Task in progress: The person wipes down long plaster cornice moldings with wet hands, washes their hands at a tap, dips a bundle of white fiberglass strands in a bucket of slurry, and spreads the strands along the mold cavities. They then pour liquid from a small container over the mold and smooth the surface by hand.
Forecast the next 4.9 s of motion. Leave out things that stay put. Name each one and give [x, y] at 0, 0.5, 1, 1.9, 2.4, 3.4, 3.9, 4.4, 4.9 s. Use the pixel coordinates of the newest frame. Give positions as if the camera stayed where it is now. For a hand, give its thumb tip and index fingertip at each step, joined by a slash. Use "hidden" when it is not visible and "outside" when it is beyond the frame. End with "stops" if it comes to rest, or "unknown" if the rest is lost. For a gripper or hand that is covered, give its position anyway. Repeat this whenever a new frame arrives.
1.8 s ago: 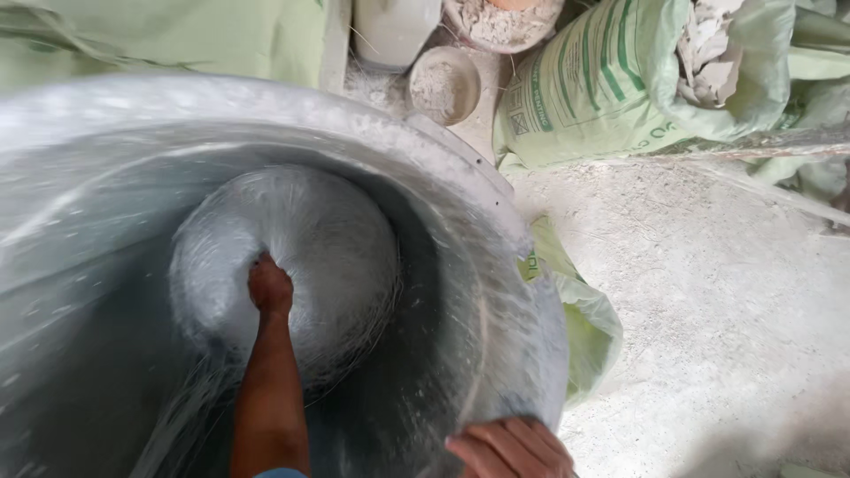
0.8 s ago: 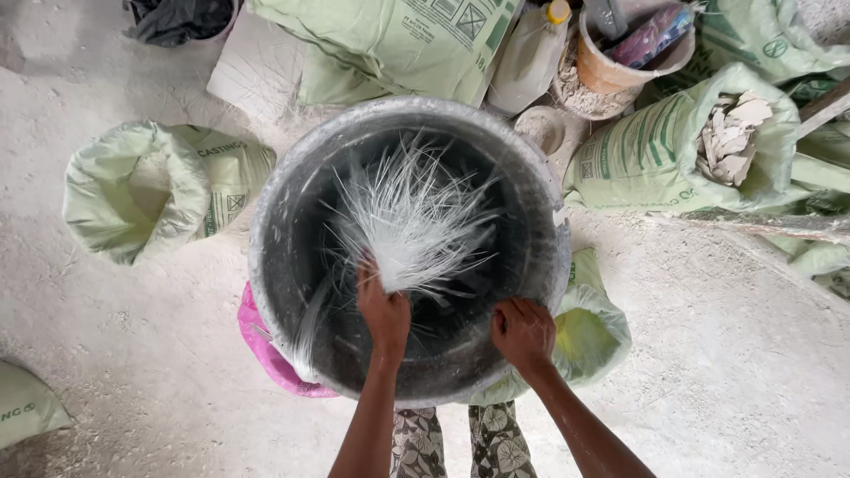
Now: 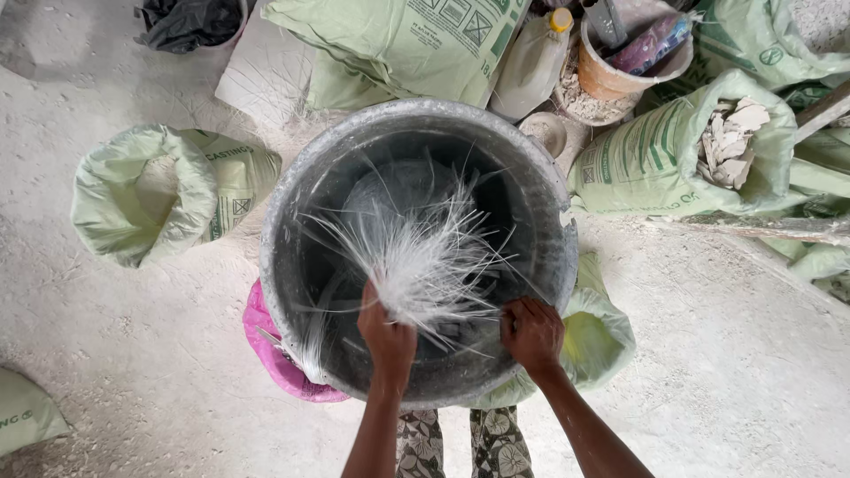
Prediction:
bundle of white fiberglass strands: [414, 270] [424, 293] [407, 297] [411, 227] [411, 227] [450, 289] [599, 297] [682, 324] hidden
left hand: [410, 294]/[405, 279] [398, 305]/[392, 272] [405, 296]/[388, 267] [412, 226]/[394, 191] [429, 239]/[414, 215] [433, 289]/[446, 260] [572, 337]/[529, 200] [595, 366]/[572, 284] [421, 303]/[414, 288]
right hand: [508, 315]/[510, 308] [506, 327]/[509, 316] [512, 312]/[508, 315] [518, 327]/[508, 326] unknown

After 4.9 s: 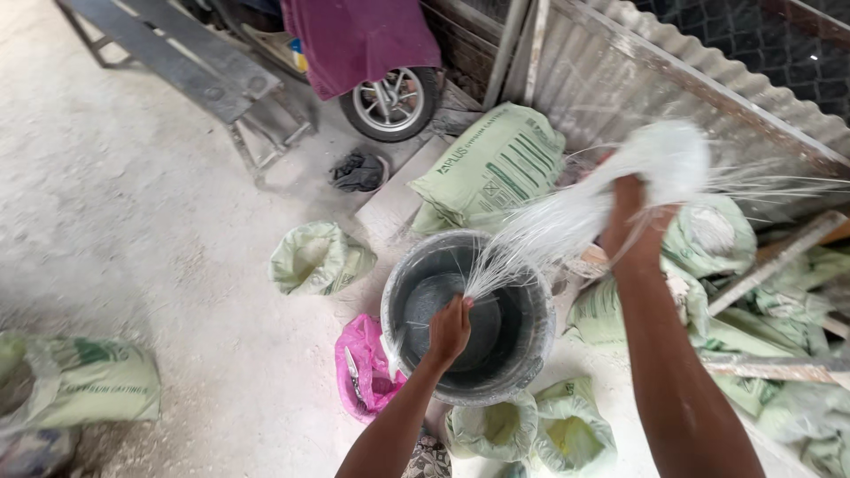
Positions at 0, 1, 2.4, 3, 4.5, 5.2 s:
bundle of white fiberglass strands: [611, 186] outside outside outside outside outside
left hand: [472, 296]/[469, 295] outside outside outside outside outside
right hand: [616, 175]/[630, 160] outside outside outside outside outside

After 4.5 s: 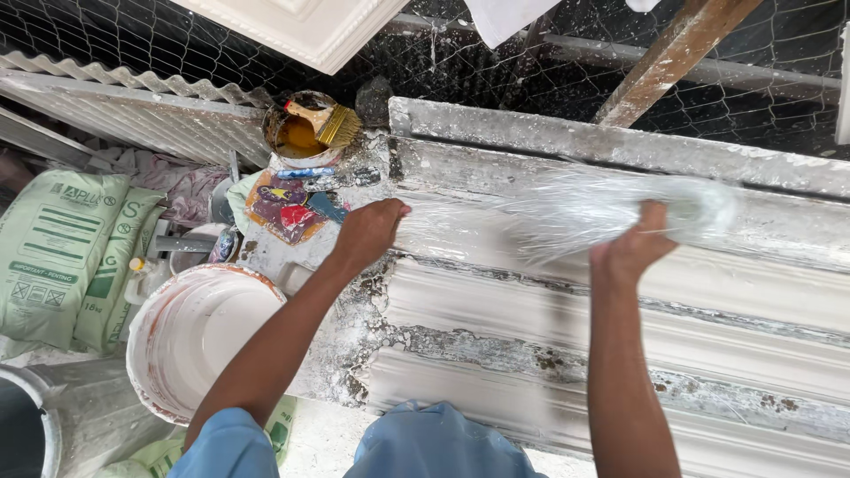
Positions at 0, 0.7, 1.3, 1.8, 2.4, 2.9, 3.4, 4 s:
bundle of white fiberglass strands: [631, 210] [702, 187] [738, 189] [630, 236] [529, 297] [434, 391] [527, 355] [544, 318]
left hand: [403, 211]/[397, 215] [440, 220]/[436, 225] [469, 220]/[468, 220] [580, 269]/[567, 264] [490, 359]/[491, 359] [413, 473]/[421, 467] [494, 434]/[496, 431] [502, 388]/[503, 392]
right hand: [660, 204]/[659, 190] [706, 182]/[743, 174] [772, 183]/[782, 171] [636, 223]/[638, 216] [527, 283]/[524, 271] [427, 373]/[422, 349] [523, 339]/[515, 312] [540, 294]/[536, 268]

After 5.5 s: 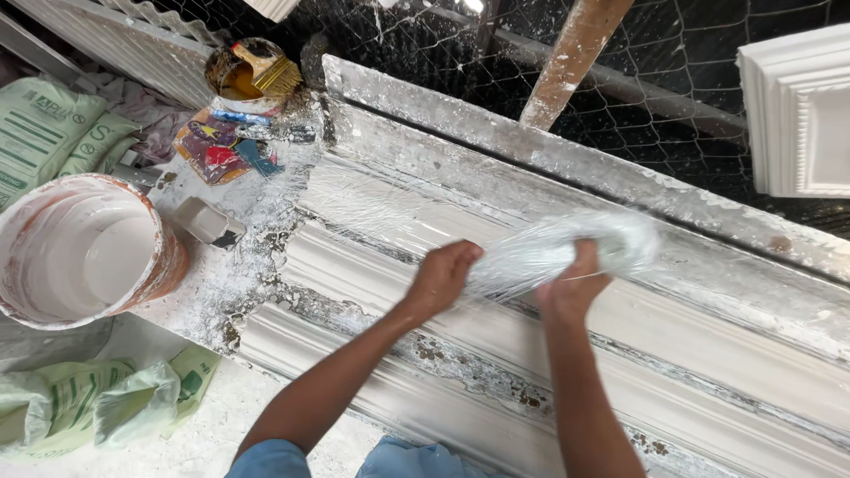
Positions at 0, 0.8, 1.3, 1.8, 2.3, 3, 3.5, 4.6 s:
bundle of white fiberglass strands: [564, 250] [568, 260] [630, 279] [734, 287] [817, 285] [835, 323] [842, 332] outside
left hand: [473, 253]/[476, 253] [484, 247]/[487, 237] [466, 238]/[458, 223] [462, 242]/[449, 226] [483, 252]/[477, 245] [618, 313]/[608, 310] [587, 294]/[578, 292] [554, 284]/[532, 269]
right hand: [582, 240]/[610, 230] [593, 248]/[613, 239] [652, 264]/[650, 265] [752, 278]/[781, 275] [826, 283]/outside outside outside outside

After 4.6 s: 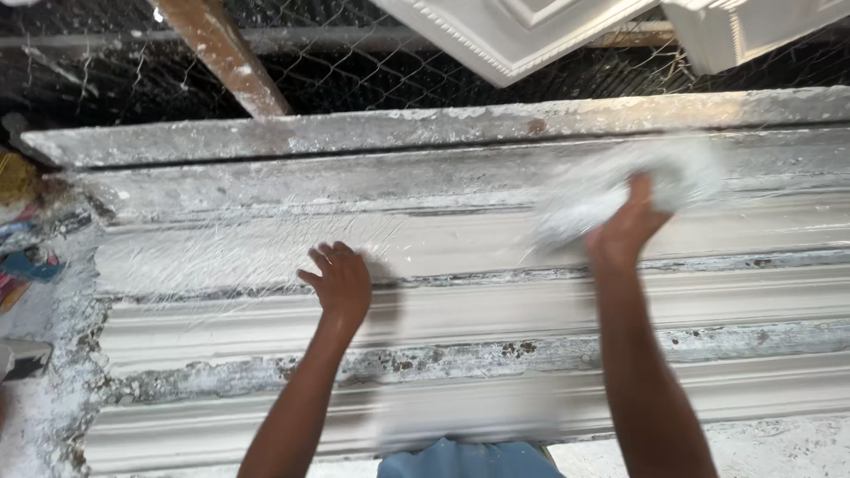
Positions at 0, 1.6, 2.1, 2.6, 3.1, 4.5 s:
bundle of white fiberglass strands: [631, 186] [733, 141] [688, 175] [701, 221] [733, 223] outside
left hand: [371, 248]/[353, 243] [500, 243]/[492, 242] [585, 239]/[576, 245] [652, 249]/[643, 255] [690, 247]/[673, 232] [698, 228]/[698, 224]
right hand: [643, 193]/[636, 173] [735, 143]/[723, 143] [699, 163]/[704, 160] [708, 210]/[723, 189] [742, 203]/[750, 187] outside

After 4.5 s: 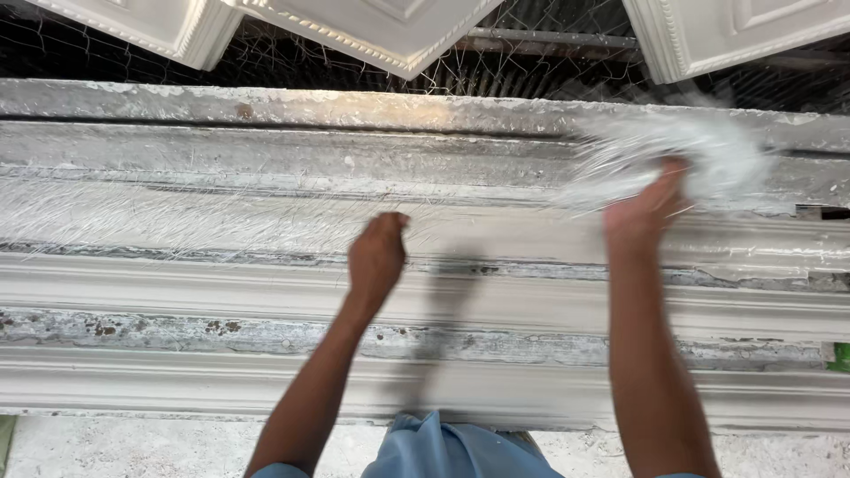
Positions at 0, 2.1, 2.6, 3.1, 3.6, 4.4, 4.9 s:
bundle of white fiberglass strands: [671, 162] [746, 163] [847, 135] [842, 192] [803, 214] outside outside
left hand: [392, 226]/[400, 223] [510, 234]/[492, 224] [527, 237]/[519, 227] [601, 246]/[602, 245] [667, 257]/[669, 254] [632, 238]/[614, 240] [710, 244]/[699, 246]
right hand: [625, 176]/[652, 172] [737, 165]/[718, 168] [828, 148]/[812, 155] [829, 198]/[799, 196] [789, 216]/[778, 213] outside outside

